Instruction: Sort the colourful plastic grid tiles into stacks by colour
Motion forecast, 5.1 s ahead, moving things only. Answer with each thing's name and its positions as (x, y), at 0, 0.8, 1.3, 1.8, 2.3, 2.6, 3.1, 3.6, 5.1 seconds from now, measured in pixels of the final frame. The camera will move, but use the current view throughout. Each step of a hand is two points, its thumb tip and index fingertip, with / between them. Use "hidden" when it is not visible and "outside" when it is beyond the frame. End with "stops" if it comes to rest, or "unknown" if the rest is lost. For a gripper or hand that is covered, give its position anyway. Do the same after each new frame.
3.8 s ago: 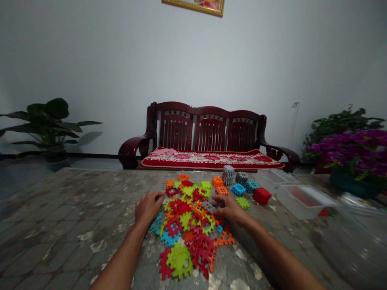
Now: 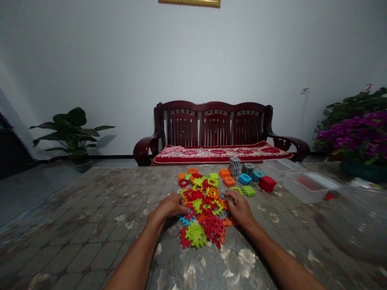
orange square lattice tile: (212, 193) (212, 193) (212, 193) hidden hidden hidden (219, 200) (228, 179) (225, 177)
pile of mixed-colour grid tiles: (202, 208) (202, 208) (201, 200) (196, 197) (197, 196) (194, 197) stops
left hand: (188, 213)/(182, 211) (186, 204)/(187, 195) (201, 225)/(205, 203) (224, 241)/(223, 213) (193, 195)/(194, 189) (163, 191)/(162, 188) (167, 193)/(168, 191) stops
right hand: (229, 200)/(223, 196) (228, 195)/(224, 191) (223, 193)/(217, 189) (222, 192)/(217, 188) (223, 200)/(223, 191) (221, 204)/(220, 195) (224, 208)/(221, 194) (228, 185)/(229, 179) (225, 174)/(227, 171)

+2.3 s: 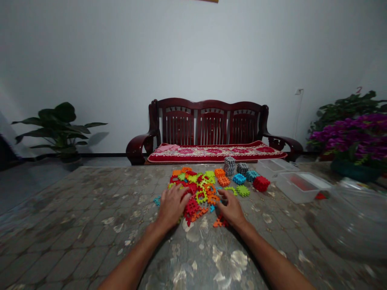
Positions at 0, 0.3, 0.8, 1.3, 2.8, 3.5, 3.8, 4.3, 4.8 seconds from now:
orange square lattice tile: hidden hidden (212, 202) (222, 180) (219, 177) (222, 179) stops
left hand: (186, 196)/(188, 190) (155, 192)/(155, 189) (159, 194)/(161, 192) stops
right hand: (217, 201)/(217, 192) (214, 205)/(214, 196) (217, 209)/(215, 195) (222, 185)/(224, 179) (219, 173)/(222, 171) (235, 176)/(232, 174) (231, 178)/(230, 181) (228, 176)/(229, 181) (228, 174)/(229, 180)

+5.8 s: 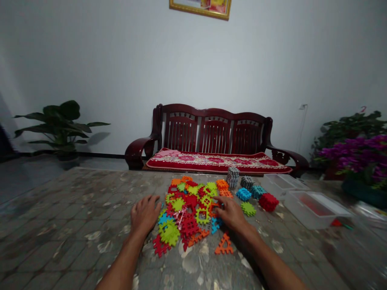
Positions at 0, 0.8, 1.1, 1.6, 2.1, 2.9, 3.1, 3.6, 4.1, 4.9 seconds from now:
orange square frame tile: (214, 209) (211, 210) (211, 213) (210, 208) (212, 208) (222, 183) stops
right hand: (218, 209)/(213, 198) (214, 217)/(209, 200) (214, 221)/(207, 202) (215, 214)/(211, 198) (214, 218)/(208, 202) (223, 183)/(224, 182) (221, 182)/(224, 182) (222, 185)/(225, 182) (221, 184)/(226, 183) (228, 183)/(220, 175)

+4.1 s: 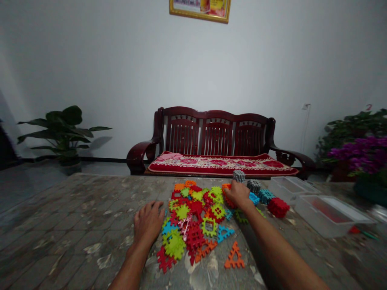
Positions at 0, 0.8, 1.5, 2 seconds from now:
right hand: (227, 188)/(232, 187) (234, 187)/(225, 179) (232, 191)/(220, 183) (229, 193)/(218, 184)

